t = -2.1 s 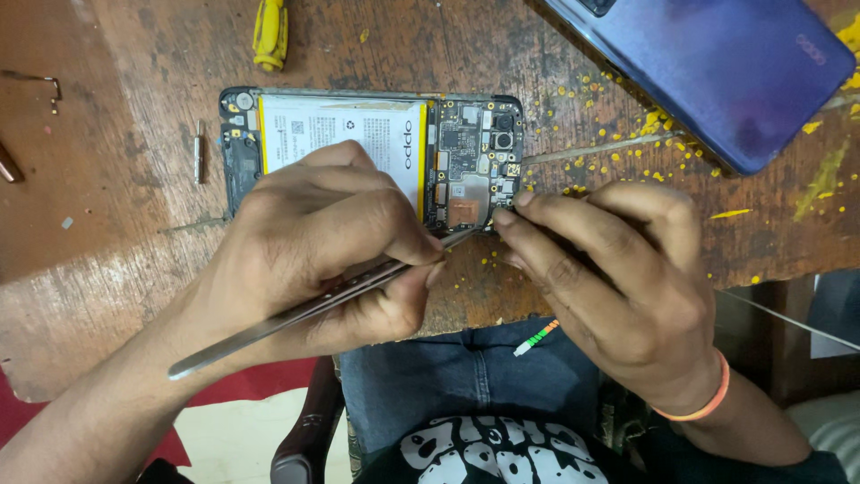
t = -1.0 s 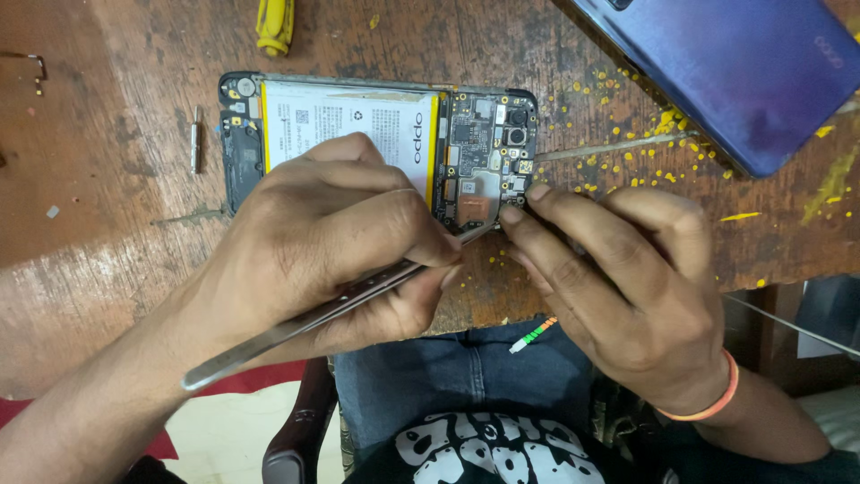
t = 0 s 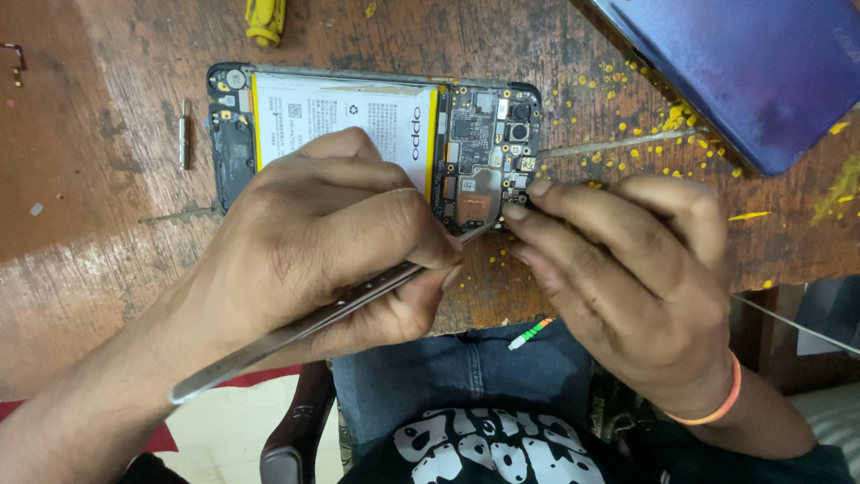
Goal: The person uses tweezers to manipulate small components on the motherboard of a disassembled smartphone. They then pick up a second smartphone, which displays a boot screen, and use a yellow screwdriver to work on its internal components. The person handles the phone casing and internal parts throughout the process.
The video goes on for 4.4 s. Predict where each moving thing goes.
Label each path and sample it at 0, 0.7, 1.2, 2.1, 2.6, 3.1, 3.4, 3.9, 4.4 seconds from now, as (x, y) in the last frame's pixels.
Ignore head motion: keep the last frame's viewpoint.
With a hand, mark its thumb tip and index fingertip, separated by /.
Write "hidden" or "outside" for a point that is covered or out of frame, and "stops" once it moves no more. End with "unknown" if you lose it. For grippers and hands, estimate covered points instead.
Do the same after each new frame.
metal tweezers: (333, 313) (336, 309) (346, 322) (349, 317) (259, 348) (87, 177) (5, 94) outside outside
blue-purple Oppo smartphone: (739, 59) (739, 59) (739, 59) (739, 59) (739, 59) (739, 59) (785, 20) outside hidden
left hand: (450, 279)/(428, 274) (454, 276)/(434, 264) (448, 268)/(441, 268) (456, 276)/(441, 272) (448, 259)/(419, 214) (76, 100)/(36, 3) (92, 97)/(49, 4) unknown
right hand: (510, 250)/(517, 211) (512, 243)/(507, 214) (510, 249)/(522, 216) (514, 247)/(526, 213) (571, 228)/(649, 154) (709, 189)/outside (728, 166)/outside outside unknown

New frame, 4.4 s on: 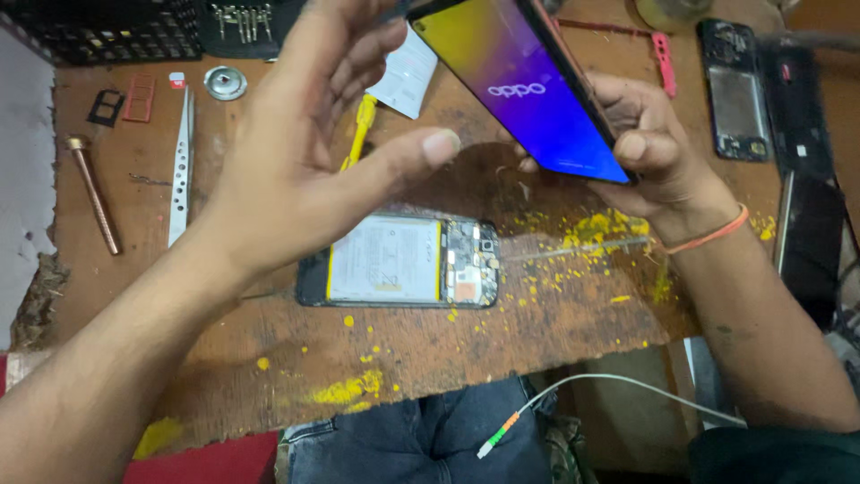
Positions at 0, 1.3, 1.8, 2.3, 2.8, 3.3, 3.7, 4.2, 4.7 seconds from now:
blue-purple Oppo smartphone: (521, 89) (554, 203) (569, 254) (577, 258) (492, 147) (471, 161) (465, 157) stops
left hand: (438, 156)/outside (418, 163)/(452, 116) (439, 223)/(462, 122) (448, 216)/(473, 124) (421, 216)/(384, 12) (399, 178)/(372, 34) (406, 172)/(382, 46) (406, 174)/(386, 58) (405, 171)/(385, 60)
right hand: (626, 152)/(547, 115) (605, 281)/(580, 194) (598, 275)/(603, 247) (602, 259)/(615, 281) (533, 234)/(507, 118) (512, 247)/(477, 141) (528, 227)/(483, 136) (525, 230)/(482, 141) (520, 230)/(479, 142)

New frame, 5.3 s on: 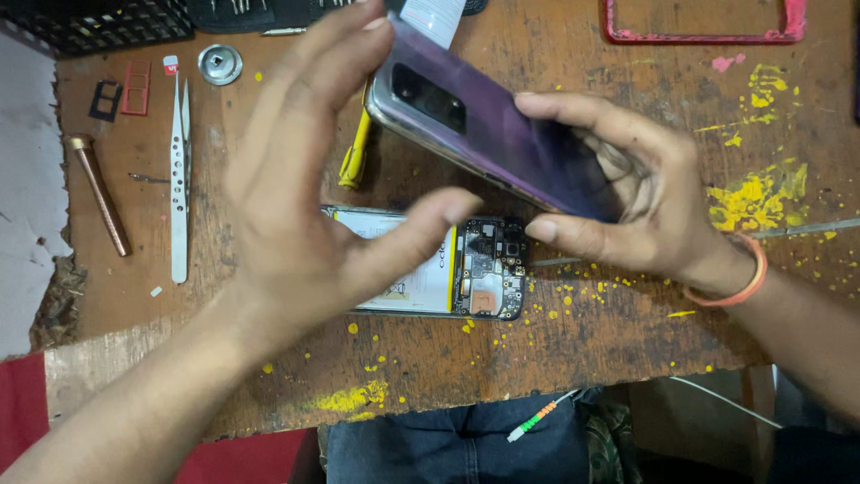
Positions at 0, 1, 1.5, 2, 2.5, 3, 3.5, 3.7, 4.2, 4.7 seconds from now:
blue-purple Oppo smartphone: (494, 128) (470, 133) (474, 133) (471, 136) (470, 141) (474, 138) (476, 132) (472, 131) (469, 134) (466, 135)
left hand: (457, 187)/(364, 37) (460, 187)/(345, 48) (438, 171)/(356, 58) (459, 189)/(350, 59) (444, 187)/(351, 69) (442, 211)/(348, 75) (421, 196)/(349, 52) (430, 196)/(352, 49) (429, 193)/(344, 54) (428, 189)/(341, 60)
right hand: (538, 229)/(528, 102) (504, 237)/(524, 107) (507, 236)/(526, 107) (505, 239)/(525, 110) (503, 241)/(526, 115) (501, 232)/(527, 115) (503, 231)/(538, 104) (501, 230)/(539, 103) (489, 231)/(534, 102) (484, 229)/(533, 107)

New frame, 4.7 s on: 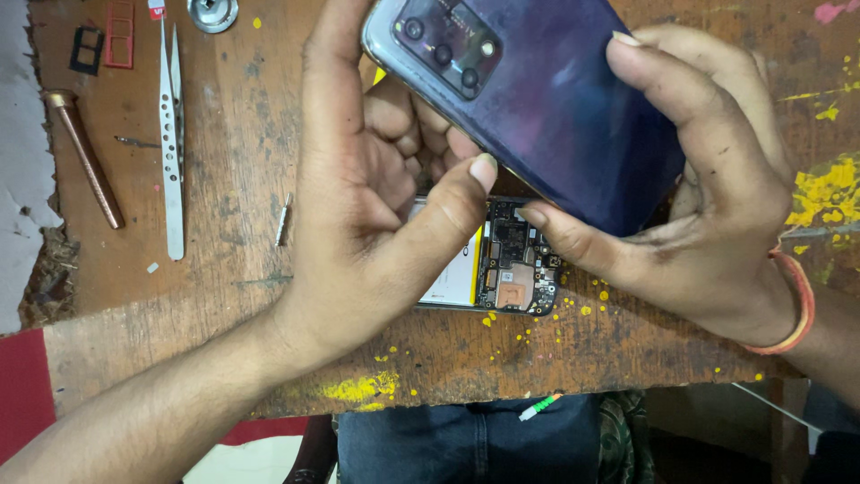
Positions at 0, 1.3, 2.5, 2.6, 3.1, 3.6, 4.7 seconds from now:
blue-purple Oppo smartphone: (527, 94) (527, 98) (579, 369) (581, 360) outside outside (595, 98)
disassembled smartphone with exposed battery: (457, 272) (457, 272) (457, 272) (457, 272) (457, 272) (457, 272) (476, 251)
left hand: (476, 168)/outside (467, 162)/outside (210, 16)/(250, 37) (212, 12)/(252, 41) (397, 53)/(389, 2) (462, 146)/(444, 119) (502, 338)/(526, 165)
right hand: (534, 212)/(622, 57) (541, 223)/(628, 70) (659, 331)/(634, 268) (658, 335)/(638, 268) outside outside (770, 54)/(527, 63)

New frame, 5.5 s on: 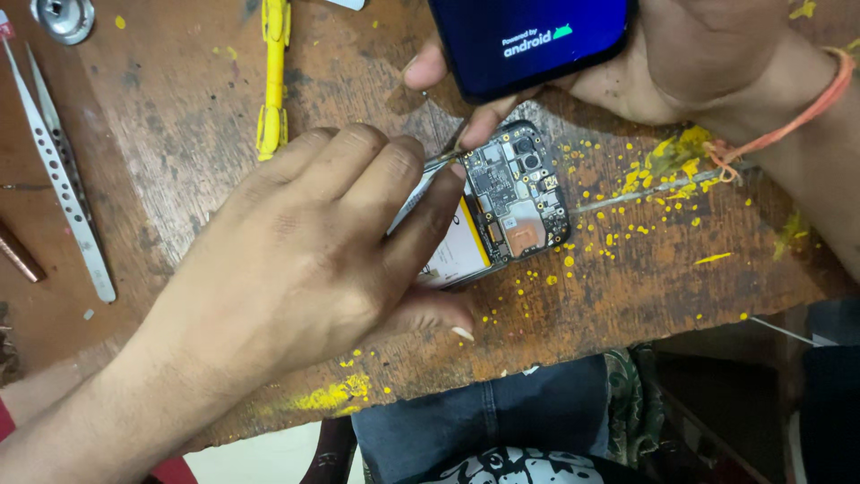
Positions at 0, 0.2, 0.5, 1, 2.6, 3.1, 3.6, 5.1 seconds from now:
blue-purple Oppo smartphone: (531, 38) (533, 42) (525, 46) (529, 63) (519, 87) hidden hidden (499, 91)
disassembled smartphone with exposed battery: (450, 235) (452, 240) (425, 235) (426, 220) (443, 232) (437, 237) (430, 237) (447, 258)
left hand: (448, 327)/(441, 174) (455, 329)/(447, 172) (451, 344)/(448, 168) (449, 361)/(484, 210) (471, 311)/(527, 262) (478, 302)/(533, 261) (486, 301)/(534, 257) (513, 268)/(533, 244)
right hand: outside/(477, 10) outside/(476, 26) outside/(463, 33) outside/(478, 58) (637, 54)/(480, 75) unknown

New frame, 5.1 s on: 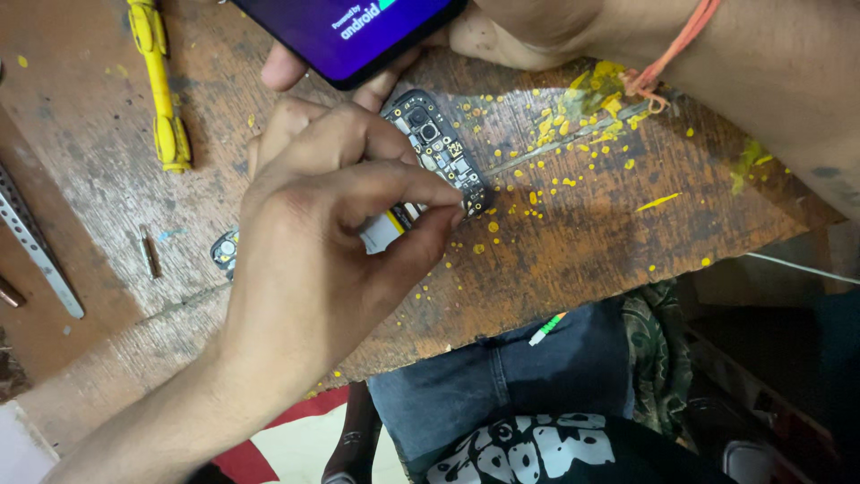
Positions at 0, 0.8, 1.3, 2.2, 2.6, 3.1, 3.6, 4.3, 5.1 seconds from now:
blue-purple Oppo smartphone: (349, 27) (348, 26) (352, 25) (354, 29) (362, 25) (361, 20) (360, 6) outside outside
disassembled smartphone with exposed battery: (380, 226) (378, 223) (385, 226) (373, 224) (424, 149) (428, 138) (421, 130) (340, 167) (402, 130)
left hand: (440, 228)/(447, 198) (441, 215)/(450, 195) (445, 220)/(450, 198) (443, 209)/(441, 188) (437, 257)/(474, 207) (441, 255)/(478, 201) (456, 259)/(489, 182) (443, 270)/(472, 188) (424, 255)/(462, 193)
right hand: outside/(354, 33) outside/(351, 41) outside/(351, 43) outside/(344, 39) outside/(347, 25) outside/(339, 23) outside unknown

